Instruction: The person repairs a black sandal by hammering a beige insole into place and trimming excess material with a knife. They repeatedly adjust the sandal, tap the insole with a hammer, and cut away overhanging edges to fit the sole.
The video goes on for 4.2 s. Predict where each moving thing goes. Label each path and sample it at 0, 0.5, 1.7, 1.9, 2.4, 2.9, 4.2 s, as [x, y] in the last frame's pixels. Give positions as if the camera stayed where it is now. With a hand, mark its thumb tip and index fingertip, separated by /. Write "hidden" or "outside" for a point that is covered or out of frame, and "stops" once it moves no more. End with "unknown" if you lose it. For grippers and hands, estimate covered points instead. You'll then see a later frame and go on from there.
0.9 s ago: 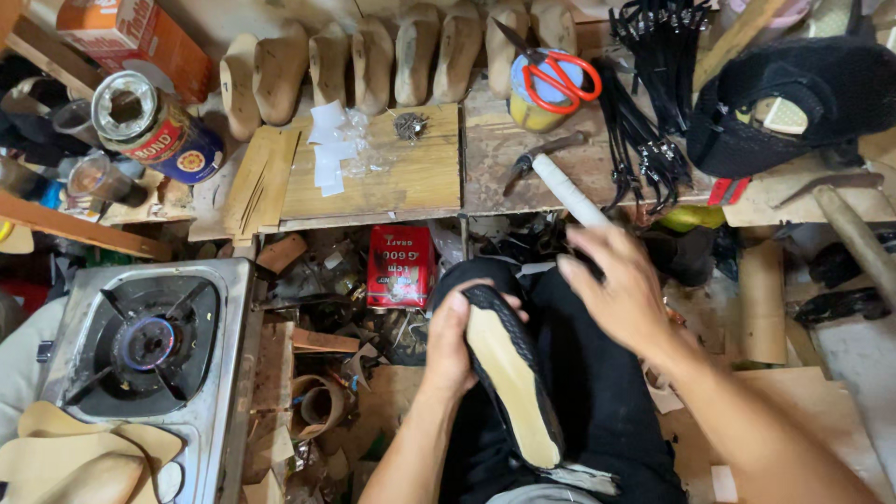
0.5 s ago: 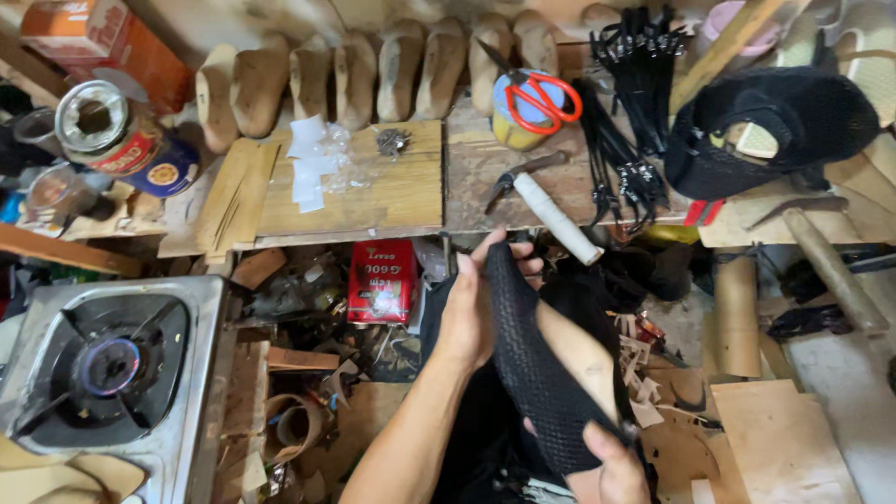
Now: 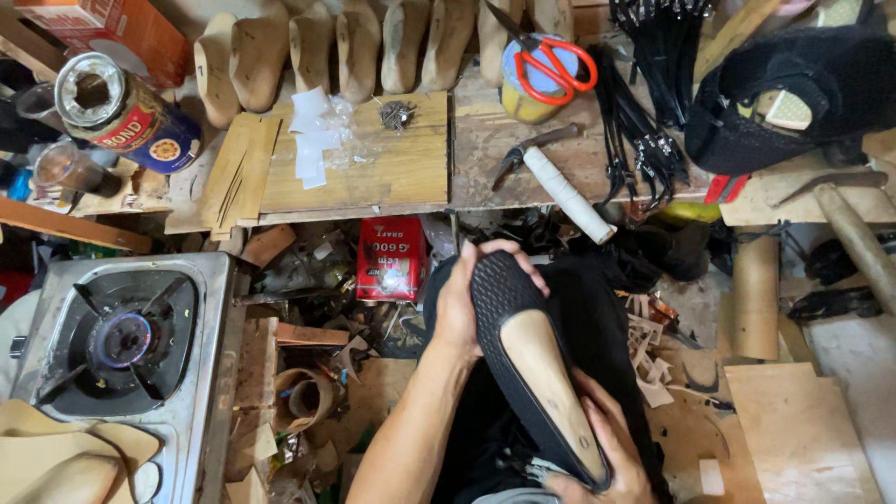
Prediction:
black mesh shoe on a wooden last with beige insole: [539, 367] [568, 397] [574, 409] [574, 409] [529, 376] [501, 361] [545, 402]
lasting pliers with white-wrapped handles: [540, 470] [540, 470] [540, 470] [540, 470] [540, 470] [548, 472] [620, 388]
left hand: [467, 242]/[513, 247] [512, 366]/[533, 305] [580, 425]/[589, 334] [575, 424]/[591, 338] [530, 344]/[517, 277] [500, 313]/[488, 259] [564, 371]/[563, 315]
right hand: [552, 468]/[590, 397] [563, 426]/[581, 322] [583, 411]/[579, 351] [578, 410]/[578, 354] [576, 375]/[568, 347] [542, 486]/[552, 451] [620, 417]/[594, 388]

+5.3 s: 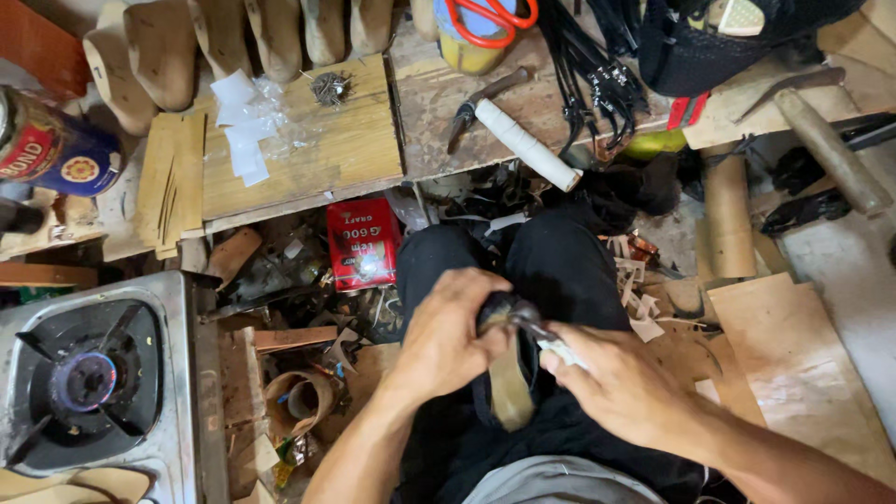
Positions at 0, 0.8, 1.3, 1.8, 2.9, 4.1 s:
black mesh shoe on a wooden last with beige insole: [505, 358] [508, 277] [515, 278] [521, 277] [525, 274] [510, 267]
lasting pliers with white-wrapped handles: [543, 336] [523, 337] [524, 334] [557, 330] [559, 313] [558, 284]
left hand: [498, 329]/[501, 284] [466, 334]/[463, 313] [475, 339]/[473, 305] [493, 312]/[502, 265] [533, 286]/[524, 252] [444, 305]/[448, 271]
right hand: [554, 360]/[547, 340] [533, 357]/[526, 323] [536, 353]/[536, 332] [554, 350]/[551, 334] [562, 328]/[568, 326] [556, 301]/[567, 308]

